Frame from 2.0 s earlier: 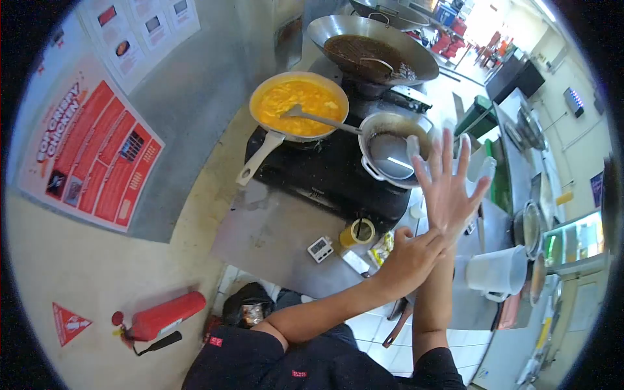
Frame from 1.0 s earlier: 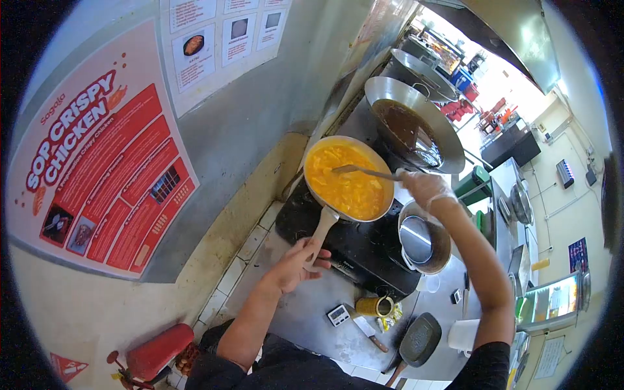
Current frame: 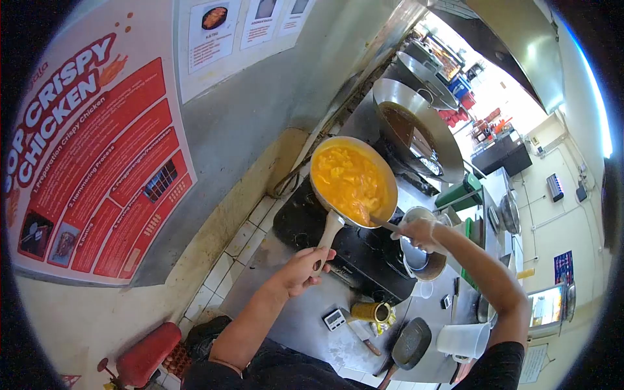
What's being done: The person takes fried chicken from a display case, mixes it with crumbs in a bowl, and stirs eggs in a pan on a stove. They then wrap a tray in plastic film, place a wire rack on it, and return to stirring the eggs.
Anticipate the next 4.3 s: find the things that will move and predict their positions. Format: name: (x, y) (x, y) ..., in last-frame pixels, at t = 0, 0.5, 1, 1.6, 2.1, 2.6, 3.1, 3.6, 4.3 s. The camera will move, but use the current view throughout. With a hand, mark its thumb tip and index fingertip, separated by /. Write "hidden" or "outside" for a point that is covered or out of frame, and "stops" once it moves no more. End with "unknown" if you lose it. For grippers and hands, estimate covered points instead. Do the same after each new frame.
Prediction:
gray spatula: (387, 225) (363, 187) (398, 178) (366, 197) (383, 184) (387, 176) (403, 191) (380, 216) (376, 175)
right hand: (407, 237)/(403, 238) (376, 204)/(378, 199) (421, 199)/(424, 196) (383, 215)/(384, 211) (411, 211)/(413, 200) (424, 198)/(415, 177) (427, 201)/(425, 196) (393, 219)/(392, 236) (396, 191)/(398, 187)

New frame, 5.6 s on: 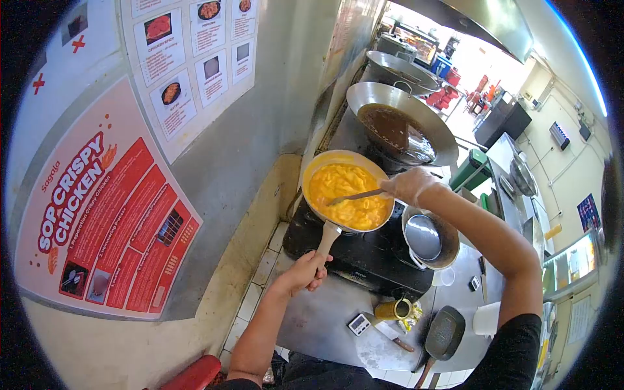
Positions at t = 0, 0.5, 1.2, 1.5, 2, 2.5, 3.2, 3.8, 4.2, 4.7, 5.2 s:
cream frying pan with eggs: (347, 192) (346, 195) (358, 195) (360, 197) (359, 196) (360, 195) stops
gray spatula: (361, 196) (377, 232) (363, 209) (374, 219) (366, 230) (354, 189) (377, 178) (400, 190) (392, 219) (363, 185) (373, 158)
right hand: (390, 194)/(392, 189) (406, 240)/(394, 231) (390, 229)/(387, 222) (405, 226)/(405, 224) (392, 242)/(389, 240) (374, 213)/(370, 204) (407, 184)/(403, 178) (421, 201)/(414, 194) (405, 216)/(407, 220) (377, 203)/(377, 199) (383, 164)/(385, 162)

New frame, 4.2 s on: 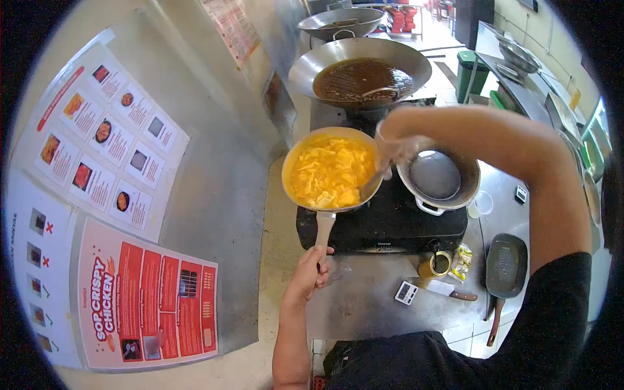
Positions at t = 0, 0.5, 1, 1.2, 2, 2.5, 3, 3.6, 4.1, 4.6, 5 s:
gray spatula: (372, 181) (332, 161) (323, 131) (344, 136) (340, 189) (319, 155) (339, 133) (362, 185) (326, 151) (355, 141) (371, 177)
left hand: (321, 247)/(332, 252) (321, 247)/(331, 254) (321, 247)/(332, 253) (320, 248)/(330, 252) (319, 246)/(330, 251) (320, 246)/(332, 251) (319, 247)/(331, 252) (320, 246)/(330, 253) (319, 248)/(329, 251) (322, 250)/(317, 238) (325, 251)/(329, 247)
right hand: (384, 172)/(392, 173) (355, 170)/(355, 166) (335, 130)/(339, 126) (359, 137)/(362, 134) (367, 186)/(363, 184) (346, 141)/(347, 137) (357, 132)/(353, 126) (372, 176)/(383, 175) (354, 145)/(349, 138) (386, 136)/(377, 130) (388, 168)/(389, 167)

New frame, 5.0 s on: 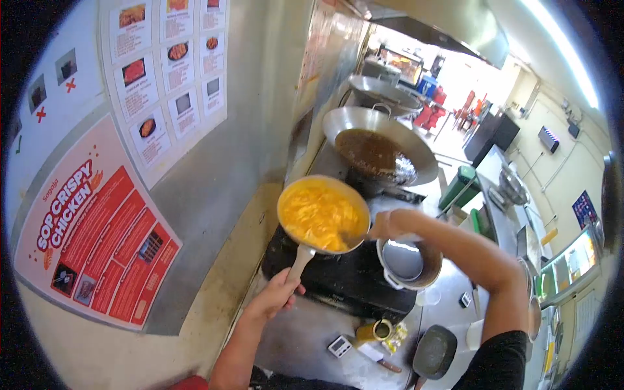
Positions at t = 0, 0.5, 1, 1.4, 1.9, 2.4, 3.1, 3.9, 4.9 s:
gray spatula: (359, 237) (334, 207) (338, 180) (363, 210) (326, 235) (335, 198) (363, 216) (334, 205) (370, 220)
right hand: (377, 235)/(376, 235) (354, 215)/(356, 214) (364, 178)/(355, 169) (380, 211)/(383, 208) (352, 244)/(349, 242) (366, 199)/(364, 194) (382, 216)/(379, 211) (353, 220)/(350, 213) (390, 230)/(389, 224)

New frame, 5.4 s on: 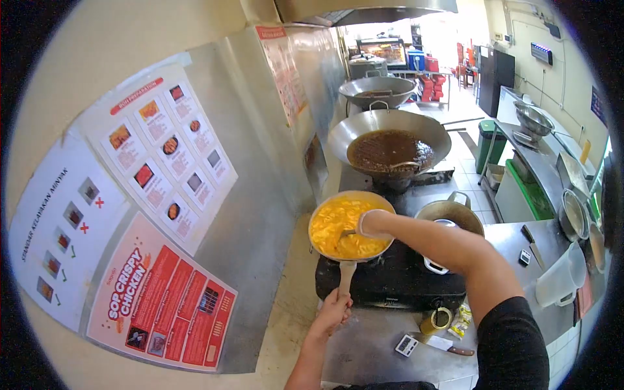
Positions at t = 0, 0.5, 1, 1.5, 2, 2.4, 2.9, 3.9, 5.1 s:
gray spatula: (350, 232) (349, 208) (372, 205) (374, 243) (355, 213) (359, 193) (391, 229) (342, 202) (362, 244)
left hand: (348, 295)/(348, 296) (347, 295)/(348, 295) (346, 295)/(347, 294) (345, 293)/(343, 279) (345, 296)/(344, 281) (345, 294)/(345, 282) (344, 293)/(343, 279) (345, 296)/(345, 283) (345, 293)/(338, 277)
right hand: (373, 236)/(373, 236) (369, 200)/(371, 197) (385, 211)/(387, 207) (389, 238)/(397, 239) (380, 216)/(376, 210) (373, 186)/(378, 183) (408, 224)/(407, 223) (364, 195)/(356, 188) (375, 241)/(382, 243)

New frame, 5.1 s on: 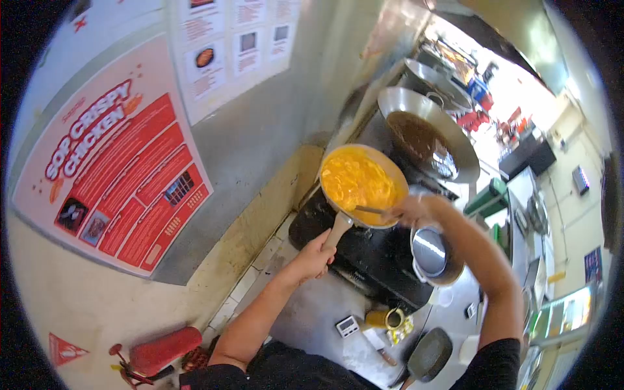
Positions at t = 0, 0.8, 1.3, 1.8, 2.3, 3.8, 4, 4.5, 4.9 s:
gray spatula: (372, 210) (379, 154) (412, 205) (372, 188) (397, 188) (399, 226) (380, 222) (368, 178) (395, 214)
right hand: (388, 215)/(391, 221) (406, 164)/(399, 148) (431, 210)/(433, 209) (386, 199)/(384, 197) (432, 201)/(428, 195) (419, 238)/(417, 235) (402, 236)/(403, 234) (392, 206)/(388, 196) (415, 232)/(416, 229)

